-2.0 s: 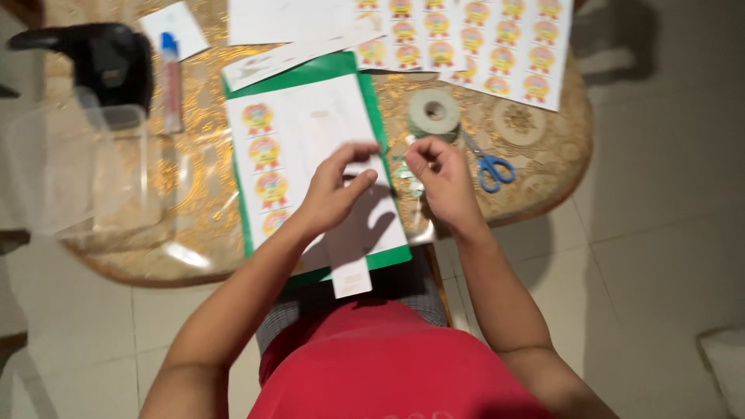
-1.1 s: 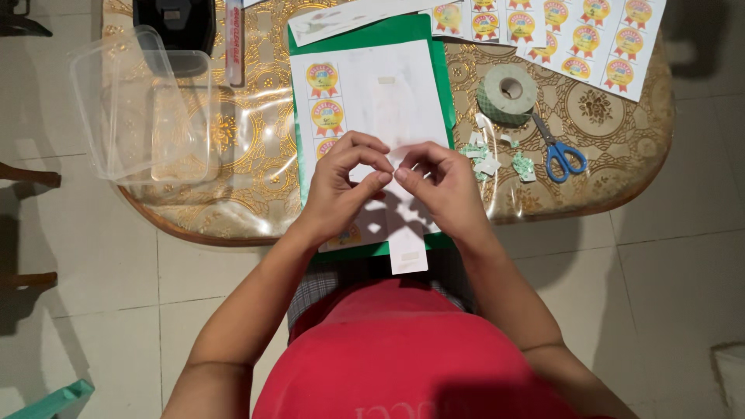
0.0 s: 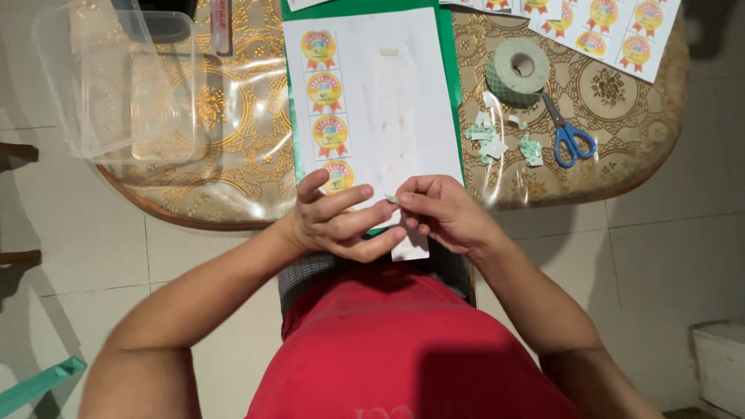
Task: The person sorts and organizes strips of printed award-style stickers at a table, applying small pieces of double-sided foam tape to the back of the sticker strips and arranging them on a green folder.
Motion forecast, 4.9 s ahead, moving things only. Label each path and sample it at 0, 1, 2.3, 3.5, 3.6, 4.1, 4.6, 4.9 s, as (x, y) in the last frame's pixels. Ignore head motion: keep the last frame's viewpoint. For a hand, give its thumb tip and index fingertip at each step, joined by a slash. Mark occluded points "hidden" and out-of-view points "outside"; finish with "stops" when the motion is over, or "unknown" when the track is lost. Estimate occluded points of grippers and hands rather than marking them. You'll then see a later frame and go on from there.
award sticker strip: (399, 151) (399, 151) (402, 152) (417, 145) (418, 143) (414, 143) stops
small piece of foam tape: (392, 199) (406, 129) (405, 131) (411, 146) stops
left hand: (391, 223)/(398, 237) (377, 162)/(380, 144) (393, 133)/(361, 84) (404, 153)/(356, 93) stops
right hand: (405, 194)/(400, 201) (413, 126)/(416, 135) (410, 126)/(415, 137) (419, 150)/(452, 120) (417, 148)/(451, 116) stops

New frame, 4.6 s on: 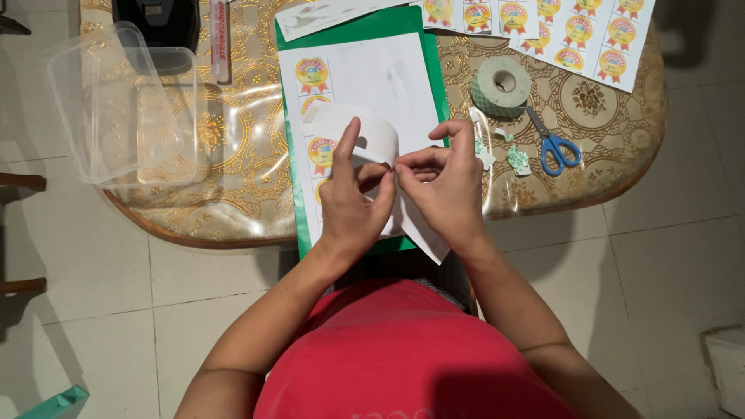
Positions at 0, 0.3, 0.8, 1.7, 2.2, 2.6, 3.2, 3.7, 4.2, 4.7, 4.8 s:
award sticker strip: (392, 163) (391, 162) (391, 161) (403, 161) (406, 164) (413, 157) (438, 161) (451, 132) (425, 149) (373, 147) (374, 143)
small piece of foam tape: (392, 166) (393, 166) (393, 166) (403, 165) (409, 173) (412, 164) (440, 141) (448, 107) hidden hidden hidden
left hand: (390, 174)/(349, 120) (388, 173)/(346, 119) (389, 173)/(348, 120) (402, 171)/(359, 113) (402, 183)/(363, 121) (403, 170)/(366, 108) (420, 140)/(407, 102) (430, 114)/(437, 92) (407, 132)/(405, 118) (366, 154)/(381, 162) (378, 154)/(411, 154)
right hand: (400, 162)/(433, 135) (400, 162)/(432, 138) (403, 161)/(432, 142) (411, 164)/(446, 146) (416, 167)/(453, 144) (420, 158)/(450, 136) (498, 139)/(495, 132) (486, 149)/(493, 135) (458, 119)/(445, 100) (399, 84)/(411, 56) (395, 76)/(413, 47)

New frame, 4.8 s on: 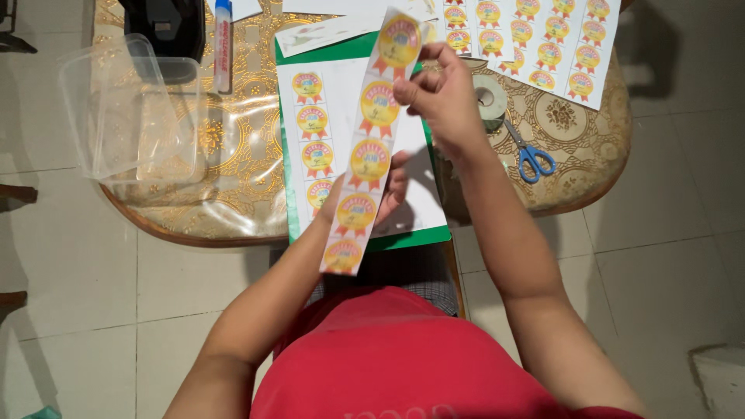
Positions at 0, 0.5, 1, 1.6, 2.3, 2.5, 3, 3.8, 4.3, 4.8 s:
award sticker strip: (372, 142) (371, 124) (353, 119) (352, 122) stops
left hand: (376, 155)/(407, 156) (357, 190)/(352, 163) (351, 183)/(330, 138) (351, 191)/(334, 142) (352, 190)/(342, 143) (352, 189)/(341, 142) (328, 174)/(318, 137) (336, 194)/(337, 175) (353, 210)/(357, 206) (349, 211)/(359, 211)
right hand: (394, 82)/(410, 58) (382, 59)/(395, 37) (354, 64)/(371, 45) (351, 69)/(361, 71) (349, 71)/(358, 74) stops

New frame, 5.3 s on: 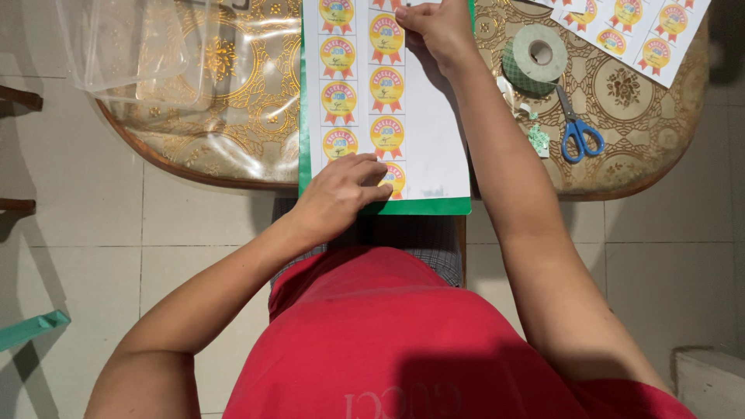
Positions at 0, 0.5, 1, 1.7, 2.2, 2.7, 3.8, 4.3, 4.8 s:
left hand: (370, 197)/(385, 189) (376, 199)/(388, 186) (374, 201)/(391, 184) (370, 204)/(394, 178) (369, 217)/(385, 185) (393, 197)/(389, 185) (422, 160)/(395, 74) (412, 124)/(395, 62) (411, 53)/(396, 3)
right hand: (397, 13)/(403, 21) (397, 13)/(397, 19) (395, 16)/(400, 24) (396, 15)/(397, 20) (396, 15)/(395, 21) (394, 19)/(401, 23) (396, 20)/outside (400, 20)/outside (412, 10)/outside

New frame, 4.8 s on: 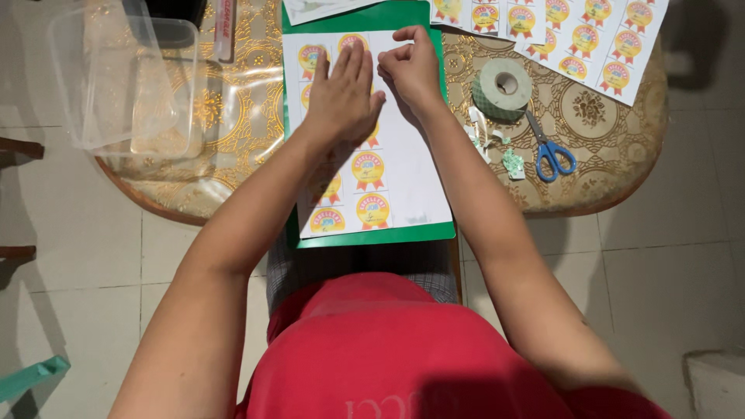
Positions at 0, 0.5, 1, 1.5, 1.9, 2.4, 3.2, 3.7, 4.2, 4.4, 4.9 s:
left hand: (381, 95)/(363, 51) (377, 77)/(354, 37) (351, 74)/(345, 43) (355, 85)/(342, 46) (359, 104)/(340, 58) (352, 101)/(326, 50) (331, 105)/(322, 72) (328, 98)/(316, 61) (330, 93)/(312, 53) (330, 147)/(320, 105) (334, 250)/(316, 181)
right hand: (379, 55)/(395, 38) (384, 57)/(397, 39) (385, 58)/(373, 39) (366, 81)/(363, 50) (376, 204)/(374, 149) (387, 261)/(377, 210) (349, 138)/(340, 99) (337, 111)/(330, 73) (334, 161)/(339, 106) (343, 233)/(333, 176) (356, 271)/(340, 218)

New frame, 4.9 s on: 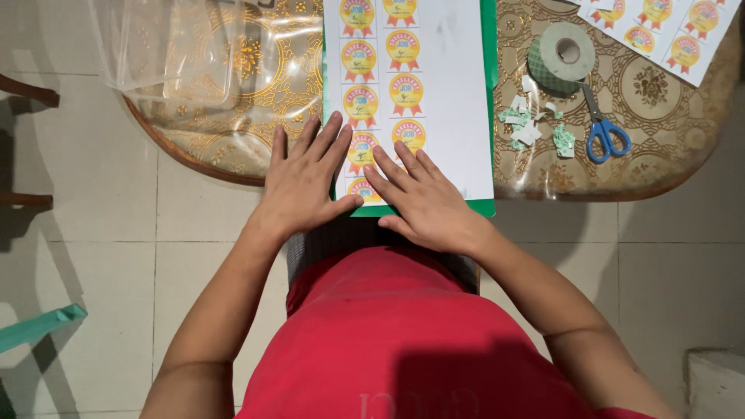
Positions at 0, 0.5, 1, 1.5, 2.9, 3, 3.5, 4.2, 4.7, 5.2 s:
award sticker strip with smudged white back: outside outside outside outside (464, 44) (460, 49) outside (459, 79) (459, 79) (464, 86)
left hand: (359, 202)/(346, 129) (369, 153)/(342, 99) (366, 53)/outside outside (423, 129)/(428, 110) (427, 131)/(433, 111) (408, 0)/outside outside outside (340, 14)/outside
right hand: (380, 224)/(368, 168) (425, 172)/(450, 121) (450, 104)/(456, 69) outside (463, 23)/(467, 1) (460, 23)/outside outside (472, 127)/(485, 95) (473, 65)/(500, 31) (471, 67)/(495, 28)

